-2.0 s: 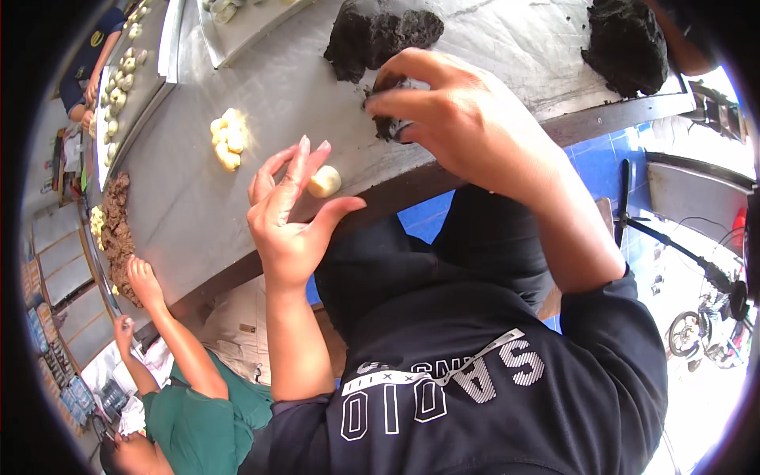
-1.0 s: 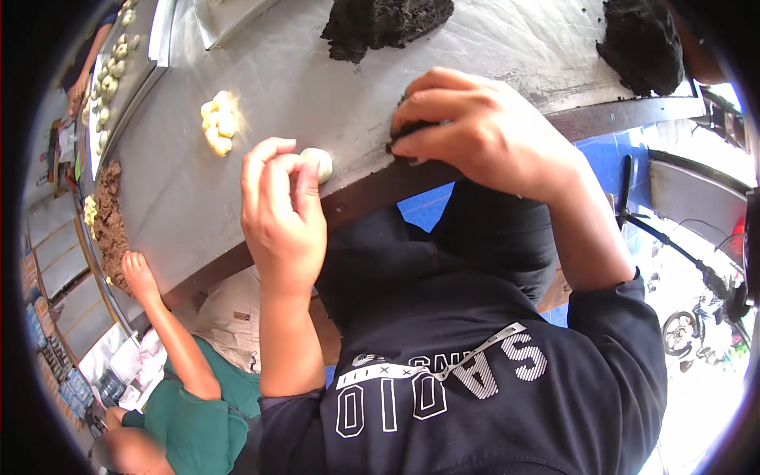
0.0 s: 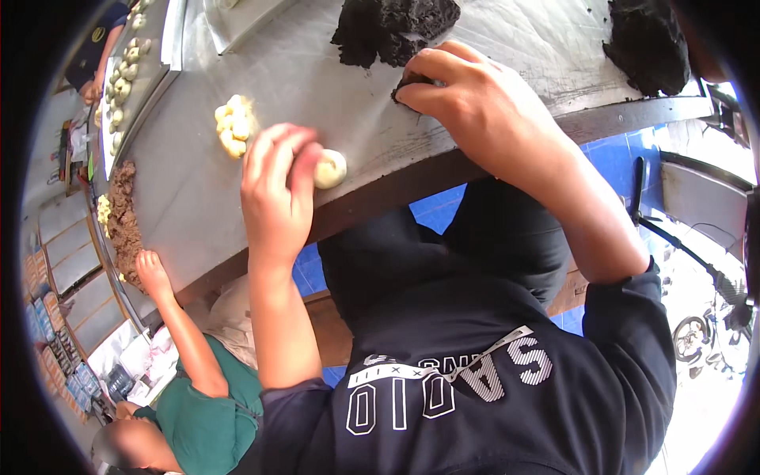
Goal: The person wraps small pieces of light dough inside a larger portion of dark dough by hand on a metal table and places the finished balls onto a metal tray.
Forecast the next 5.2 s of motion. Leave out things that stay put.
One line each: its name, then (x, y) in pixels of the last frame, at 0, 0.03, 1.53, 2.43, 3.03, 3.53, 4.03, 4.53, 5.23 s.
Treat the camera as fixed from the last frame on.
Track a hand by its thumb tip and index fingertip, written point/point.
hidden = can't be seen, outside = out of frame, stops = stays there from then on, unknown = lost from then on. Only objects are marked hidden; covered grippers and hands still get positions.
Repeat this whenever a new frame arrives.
light dough wrapper piece: hidden hidden (211, 145) (307, 156) (313, 172) (318, 162) (317, 163) (315, 164) (320, 153)
small dark dough portion: (411, 87) (408, 89) (487, 54) (424, 117) (429, 84) (432, 88) (413, 70) (402, 117) (327, 165)
left hand: (324, 148)/(308, 145) (324, 162)/(307, 152) (197, 144)/(199, 140) (319, 159)/(306, 137) (319, 173)/(298, 143) (319, 83)/(315, 80) (387, 78)/(363, 101) (297, 157)/(293, 151) (361, 156)/(339, 132)
right hand: (434, 105)/(412, 95) (434, 109)/(414, 98) (495, 69)/(487, 38) (444, 120)/(421, 106) (434, 101)/(429, 74) (433, 103)/(440, 92) (417, 84)/(413, 71) (438, 124)/(423, 108) (359, 190)/(353, 171)

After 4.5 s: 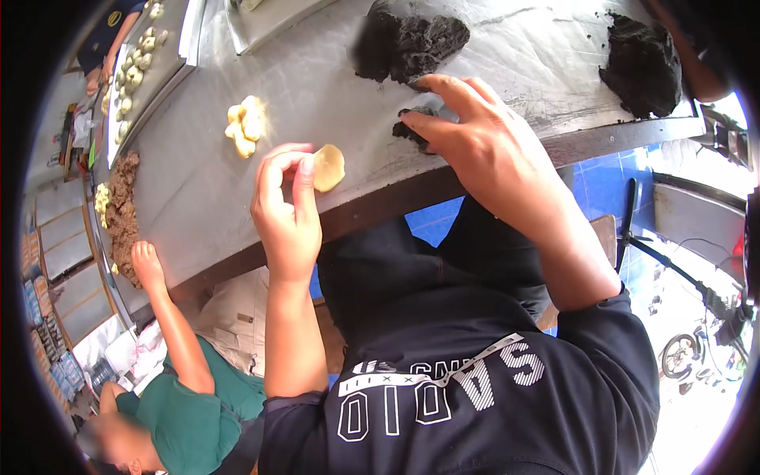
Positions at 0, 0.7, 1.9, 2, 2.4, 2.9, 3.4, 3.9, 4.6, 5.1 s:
light dough wrapper piece: (327, 167) (333, 157) (336, 175) (338, 183) (353, 196) (347, 183) (324, 175) (318, 179) (352, 162) (347, 179)
small dark dough portion: (412, 129) (340, 168) (346, 171) (349, 177) (357, 187) (354, 175) hidden hidden hidden hidden
small dark dough portion: hidden hidden hidden hidden hidden hidden hidden (419, 91) (400, 89) (402, 108)
left hand: (308, 159)/(305, 154) (369, 164)/(351, 139) (393, 222)/(354, 170) (399, 199)/(355, 168) (395, 193)/(368, 173) (373, 167)/(353, 160) (327, 159)/(316, 176) (353, 163)/(340, 181) (349, 160)/(340, 109) (350, 191)/(339, 147)
right hand: (444, 139)/(431, 123) (368, 194)/(364, 176) (398, 141)/(395, 106) (382, 184)/(371, 127) (370, 185)/(347, 138) (383, 172)/(385, 151) (397, 80)/(402, 68) (441, 97)/(437, 97) (429, 100)/(417, 93) (430, 121)/(404, 98)

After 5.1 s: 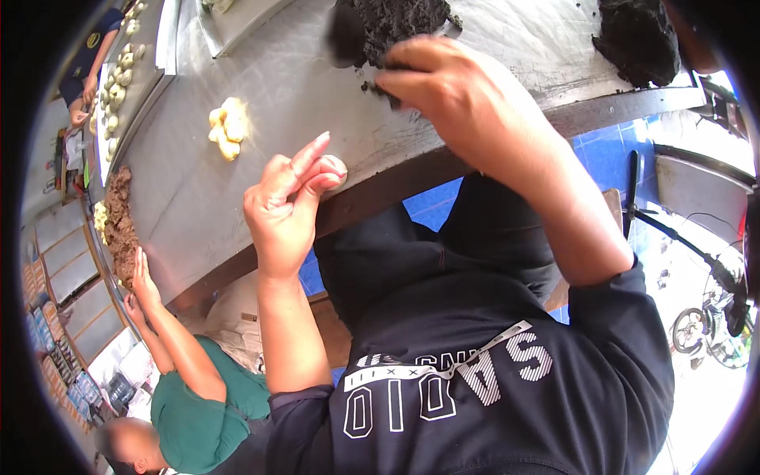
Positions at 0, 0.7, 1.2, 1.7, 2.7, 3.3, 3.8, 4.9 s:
cluster of light dough pieces: (228, 127) (228, 127) (228, 127) (228, 127) (232, 128) (234, 128) (233, 128) (210, 141)
small light dough piece: hidden hidden hidden hidden (193, 159) (195, 191) hidden (187, 197)
small dark dough portion: (387, 90) (421, 95) (423, 68) (410, 93) (510, 70) (433, 84) (437, 80) hidden
left hand: (340, 182)/(325, 137) (332, 166)/(316, 161) (319, 166)/(307, 174) (329, 124)/(313, 136) (195, 152)/(187, 143) (212, 170)/(197, 162) (219, 164)/(213, 155) (201, 225)/(186, 208)
right hand: (418, 101)/(388, 81) (446, 117)/(415, 101) (449, 78)/(421, 64) (446, 108)/(408, 99) (521, 86)/(498, 63) (435, 110)/(425, 88) (437, 102)/(429, 76) (337, 121)/(316, 94)

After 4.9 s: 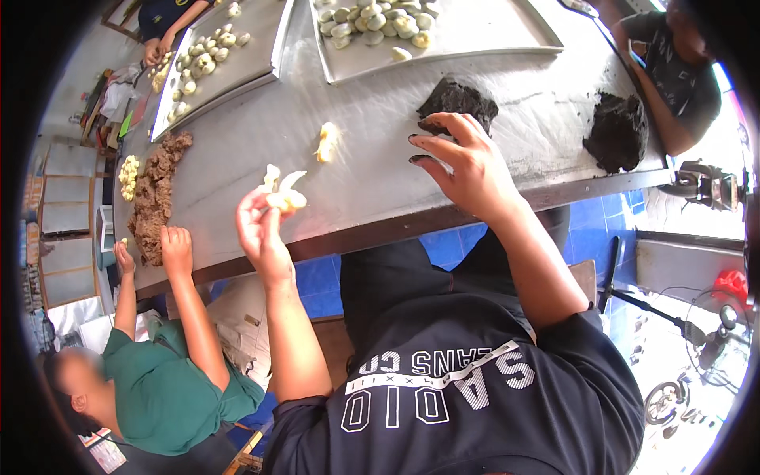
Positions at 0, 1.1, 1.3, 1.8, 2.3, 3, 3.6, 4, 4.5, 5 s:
light dough wrapper piece: (286, 197) (339, 178) (333, 167) (303, 199) (316, 190) (324, 183) (325, 182) (330, 179) (365, 183) (346, 187)
cluster of light dough pieces: (327, 142) (380, 110) (370, 120) (370, 120) (370, 120) (370, 120) (370, 120) (359, 136) (366, 132) (366, 132)
small light dough piece: (271, 177) (271, 177) (271, 177) (271, 177) (271, 177) (271, 177) (271, 177) (269, 179) (296, 176) (329, 173)
left hand: (271, 207)/(260, 187) (343, 166)/(339, 157) (322, 158)/(317, 155) (305, 158)/(294, 154) (295, 186)/(300, 178) (292, 180)/(305, 175) (310, 189)/(303, 181) (279, 179)/(261, 175) (348, 189)/(350, 172) (346, 198)/(353, 195)
right hand: (420, 165)/(415, 143) (383, 133)/(370, 103) (357, 166)/(352, 126) (392, 131)/(381, 103) (339, 202)/(327, 173) (362, 174)/(358, 161) (354, 183)/(349, 166) (381, 141)/(369, 117) (379, 188)/(369, 170) (371, 201)/(341, 170)

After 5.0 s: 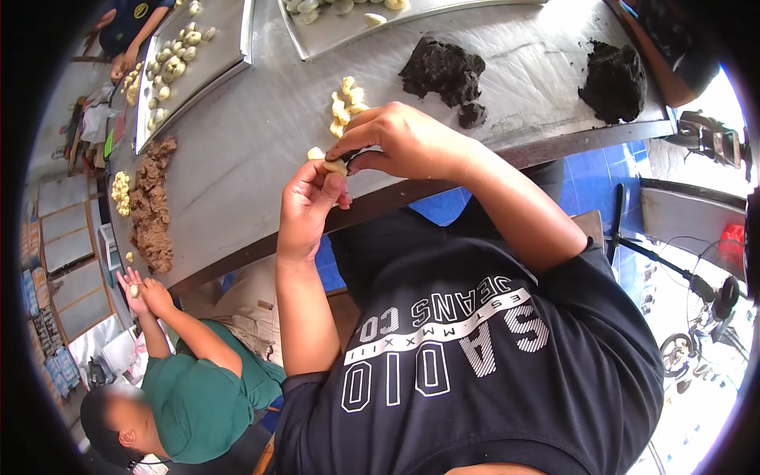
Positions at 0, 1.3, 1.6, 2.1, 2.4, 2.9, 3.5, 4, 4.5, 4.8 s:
light dough wrapper piece: (335, 166) (379, 157) (378, 157) (379, 158) (383, 158) (377, 157) (369, 157) (392, 144) (380, 159) (387, 178)
small dark dough portion: (473, 115) (459, 106) (472, 117) (459, 112) (479, 117) (461, 105) (450, 129) (417, 141) (395, 162) (393, 173)
left hand: (336, 176)/(344, 171) (379, 159)/(373, 150) (377, 156)/(368, 154) (376, 167)/(372, 151) (403, 117)/(392, 109) (429, 91)/(416, 98) (348, 155)/(343, 151) (375, 145)/(366, 123) (410, 164)/(391, 152) (425, 209)/(397, 175)
right hand: (362, 176)/(327, 150) (461, 121)/(456, 102) (456, 129)/(466, 116) (458, 126)/(454, 116) (468, 134)/(468, 127) (457, 123)/(461, 117) (463, 142)/(456, 132) (421, 158)/(414, 139) (411, 187)/(402, 169) (410, 178)/(400, 145)

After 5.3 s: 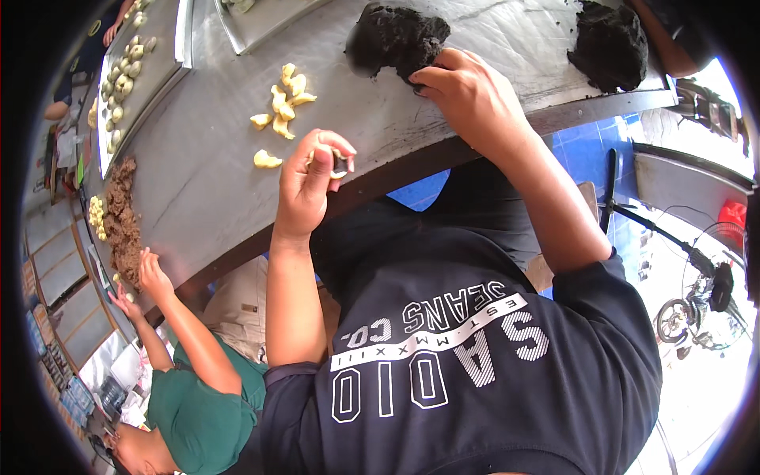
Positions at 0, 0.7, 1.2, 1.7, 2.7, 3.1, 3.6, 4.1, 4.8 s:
light dough wrapper piece: (336, 164) (358, 170) (317, 161) (326, 162) (352, 151) (347, 164) (345, 160) (352, 162) (334, 151)
small dark dough portion: (340, 164) (364, 164) hidden hidden hidden hidden hidden hidden hidden
small dark dough portion: hidden hidden hidden hidden (362, 84) (427, 94) (404, 112) (423, 66) (429, 96)
left hand: (324, 149)/(347, 155) (400, 181)/(369, 157) (359, 163)/(335, 166) (323, 138)/(331, 155) (349, 151)/(343, 104) (346, 165)/(340, 131) (344, 169)/(339, 162) (354, 114)/(338, 120) (352, 168)/(315, 126)
right hand: (428, 85)/(416, 80) (375, 159)/(378, 120) (418, 75)/(419, 66) (374, 88)/(375, 82) (374, 94)/(372, 88) (454, 111)/(429, 93) (419, 125)/(402, 100) (428, 94)/(428, 88) (428, 105)/(421, 79)

